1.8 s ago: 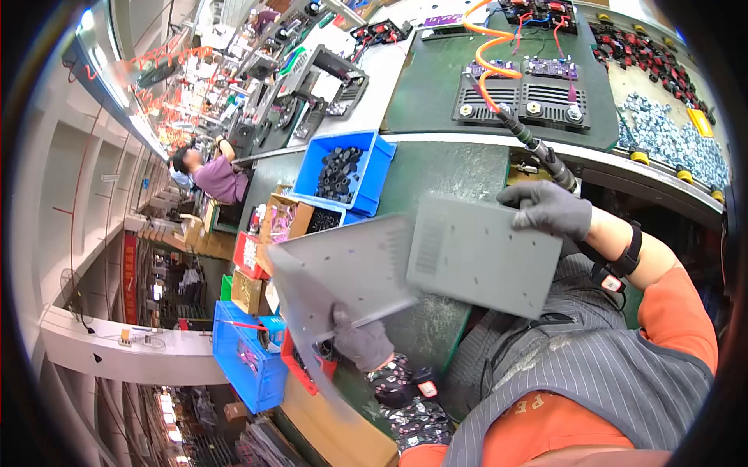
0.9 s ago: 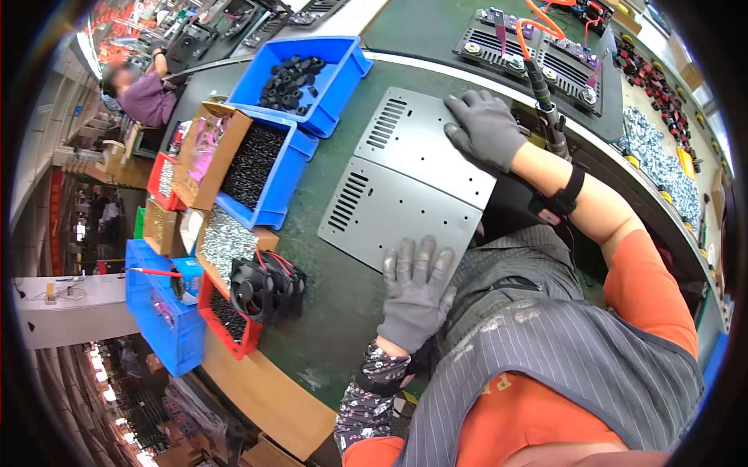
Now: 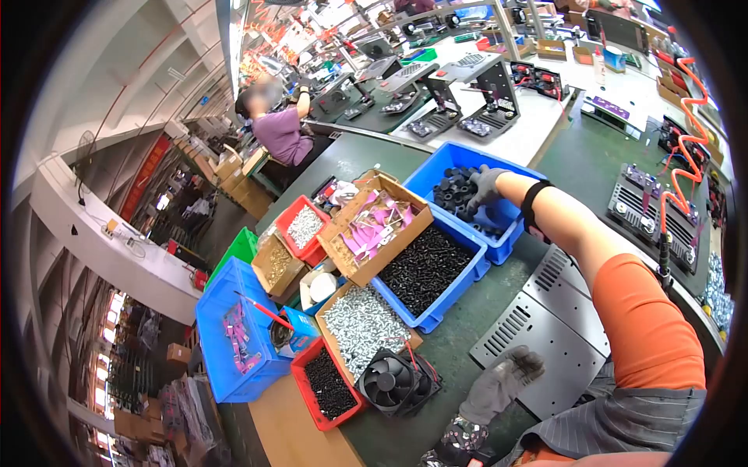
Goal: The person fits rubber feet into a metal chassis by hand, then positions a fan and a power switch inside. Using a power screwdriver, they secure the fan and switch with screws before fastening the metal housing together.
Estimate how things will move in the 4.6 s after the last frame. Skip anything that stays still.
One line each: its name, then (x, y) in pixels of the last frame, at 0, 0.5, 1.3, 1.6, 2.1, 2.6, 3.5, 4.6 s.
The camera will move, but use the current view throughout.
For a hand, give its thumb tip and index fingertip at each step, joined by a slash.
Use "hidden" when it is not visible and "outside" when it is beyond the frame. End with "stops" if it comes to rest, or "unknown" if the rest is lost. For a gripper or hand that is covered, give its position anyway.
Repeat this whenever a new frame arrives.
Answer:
left hand: (503, 364)/(525, 348) (505, 365)/(528, 348) (508, 363)/(530, 347) (508, 361)/(531, 347) (511, 363)/(527, 345) (548, 356)/(527, 302) (533, 359)/(522, 324) (612, 435)/(624, 335)
right hand: (471, 211)/(475, 178) (471, 228)/(470, 195) (491, 239)/(472, 225) (487, 213)/(473, 203) (518, 266)/(493, 259) (566, 345)/(539, 315) (593, 306)/(588, 294) (589, 327)/(590, 314)

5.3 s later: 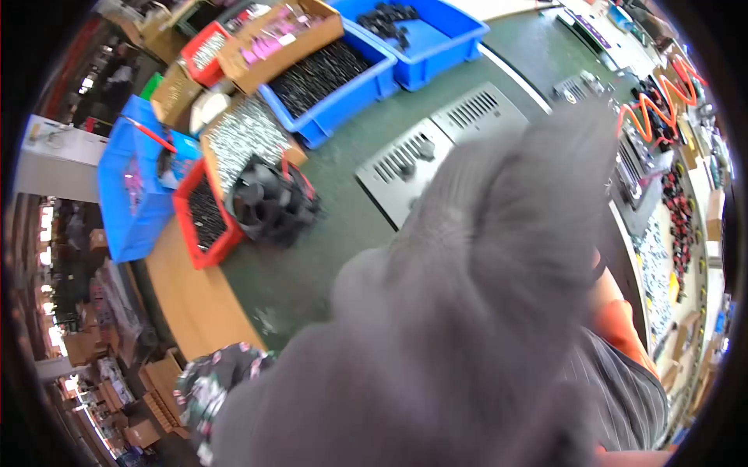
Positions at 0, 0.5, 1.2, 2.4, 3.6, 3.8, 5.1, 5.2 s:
pneumatic screwdriver: (606, 186) (606, 186) (597, 199) hidden (624, 222) (622, 199) (371, 53) (347, 67)
black rubber foot: (406, 169) (406, 169) (406, 169) (406, 169) (406, 169) (406, 169) (373, 179) (372, 180)
handful of silver screws: hidden hidden (224, 162) hidden (435, 249) (441, 244) hidden hidden
left hand: (630, 336)/(626, 180) (230, 161)/(221, 146) (225, 142)/(230, 139) (198, 154)/(218, 147) (423, 235)/(444, 223) (427, 233)/(449, 224) (382, 183)/(367, 168) (379, 183)/(368, 170)
right hand: (527, 179)/(532, 162) (552, 160)/(542, 166) (585, 229)/(591, 228) (649, 183)/(637, 153) (596, 258)/(594, 188) (603, 231)/(592, 169) (340, 96)/(343, 67) (326, 115)/(327, 86)

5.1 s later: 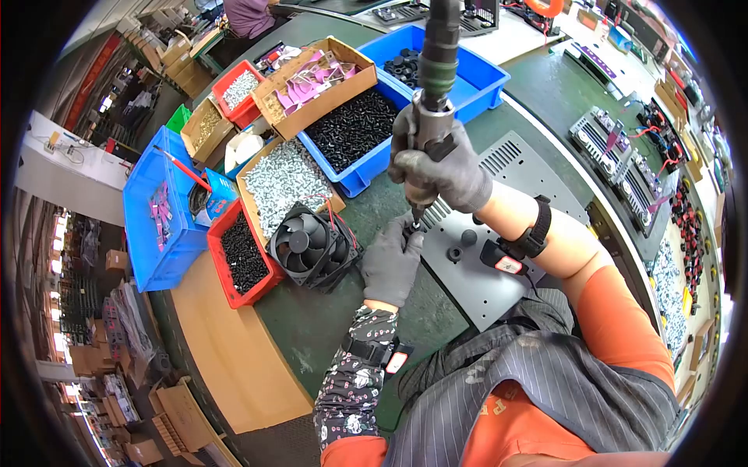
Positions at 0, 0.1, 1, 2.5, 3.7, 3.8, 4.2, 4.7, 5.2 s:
pneumatic screwdriver: (430, 123) (405, 131) (446, 138) (602, 158) (472, 101) (477, 103) (470, 118) (456, 118) (605, 157)
handful of silver screws: hidden hidden (393, 239) hidden hidden hidden hidden (420, 233) (454, 261)
left hand: (422, 234)/(407, 219) (419, 234)/(407, 221) (408, 233)/(399, 223) (473, 223)/(475, 220) (472, 191)/(456, 187) (474, 190)/(456, 185) (473, 191)/(457, 187) (420, 201)/(433, 196) (451, 234)/(464, 221)
right hand: (397, 159)/(398, 130) (380, 174)/(378, 145) (401, 196)/(395, 136) (602, 160)/(576, 138) (448, 137)/(443, 112) (454, 137)/(449, 108) (449, 157)/(437, 117) (444, 154)/(436, 119) (571, 189)/(551, 137)

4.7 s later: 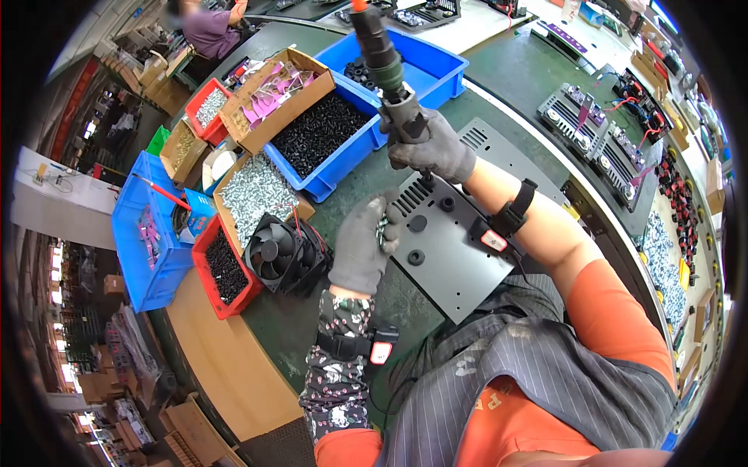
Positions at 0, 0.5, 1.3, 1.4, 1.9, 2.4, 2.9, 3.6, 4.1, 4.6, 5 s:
pneumatic screwdriver: (403, 113) (551, 129) (619, 182) (622, 192) (585, 111) (492, 61) (428, 83) (454, 72) (495, 88) (627, 154) (640, 163)
black rubber foot: (479, 186) (479, 186) (479, 186) (479, 186) (479, 186) (445, 161) (444, 166) stops
handful of silver screws: (382, 231) (419, 256) (468, 257) (473, 253) hidden hidden hidden (401, 242) (421, 257) (469, 251) (493, 241)
left hand: (378, 200)/(393, 193) (412, 229)/(426, 214) (456, 226)/(480, 230) (460, 224)/(484, 229) (476, 195)/(462, 180) (448, 167)/(438, 158) (449, 167)/(439, 164) (398, 214)/(411, 202) (409, 225)/(429, 237) (460, 217)/(482, 241) (487, 209)/(505, 232)
right hand: (394, 151)/(383, 117) (512, 169)/(487, 118) (582, 217)/(568, 164) (581, 224)/(575, 168) (570, 118)/(551, 92) (465, 82)/(464, 63) (421, 120)/(410, 90) (433, 110)/(424, 74) (466, 112)/(453, 89) (605, 189)/(578, 134) (623, 183)/(601, 137)

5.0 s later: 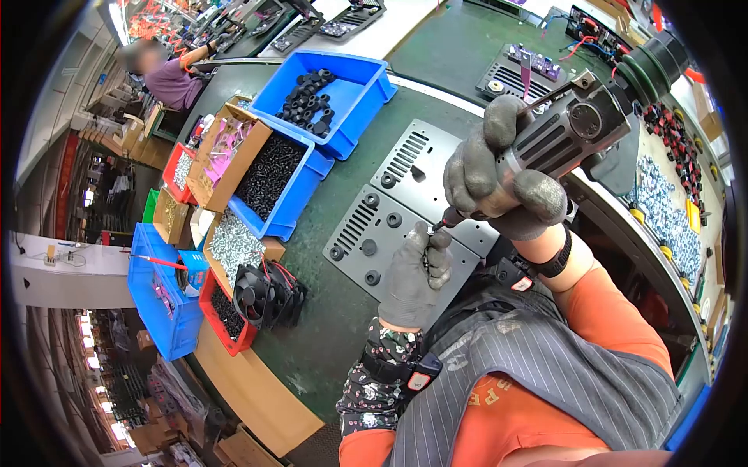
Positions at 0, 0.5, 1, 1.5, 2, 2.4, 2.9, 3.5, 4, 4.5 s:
pneumatic screwdriver: (559, 138) (587, 143) (562, 110) (573, 112) (528, 61) (485, 36) (410, 37) (385, 52) (452, 46) (587, 180)
black rubber foot: (417, 173) (417, 173) (417, 173) (417, 173) (424, 167) (432, 156) (421, 129) hidden hidden (420, 129)
handful of silver screws: (427, 255) (445, 223) hidden hidden hidden hidden hidden (400, 182) hidden hidden
left hand: (414, 224)/(438, 243) (436, 208)/(444, 234) (455, 191)/(466, 222) (449, 190)/(459, 211) (423, 174)/(416, 163) (430, 163)/(423, 150) (423, 132)/(413, 128) (397, 152)/(411, 147) (397, 229)/(409, 217) (428, 237)/(458, 235)
right hand: (528, 177)/(496, 120) (563, 187)/(536, 132) (570, 117)/(538, 90) (564, 131)/(535, 96) (510, 80)/(488, 60) (464, 51)/(453, 37) (392, 68)/(389, 43) (377, 87)/(365, 58) (443, 72)/(415, 56) (548, 218)/(523, 154)

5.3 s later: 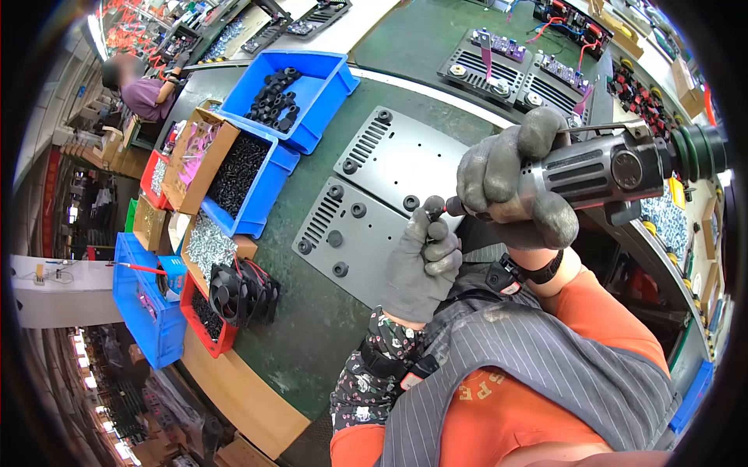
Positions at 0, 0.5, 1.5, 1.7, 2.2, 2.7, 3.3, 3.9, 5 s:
pneumatic screwdriver: (579, 175) (587, 174) (520, 80) (491, 83) (477, 78) (517, 97) (478, 176) (522, 134) (439, 156)
black rubber foot: (411, 202) (411, 202) (484, 159) (481, 158) (475, 161) hidden hidden hidden hidden
handful of silver screws: hidden hidden hidden hidden (395, 246) (376, 284) (391, 270) hidden hidden
left hand: (410, 210)/(434, 202) (426, 210)/(446, 203) (489, 167)/(476, 156) (483, 169)/(471, 160) (397, 223)/(412, 212) (366, 256)/(382, 241) (377, 262)/(406, 266) (361, 225)/(342, 209) (446, 228)/(429, 220)
right hand: (554, 214)/(535, 139) (556, 215)/(537, 139) (483, 103)/(484, 71) (462, 118)/(456, 84) (453, 109)/(448, 81) (486, 131)/(463, 89) (448, 241)/(412, 164) (508, 163)/(471, 120) (416, 214)/(393, 182)

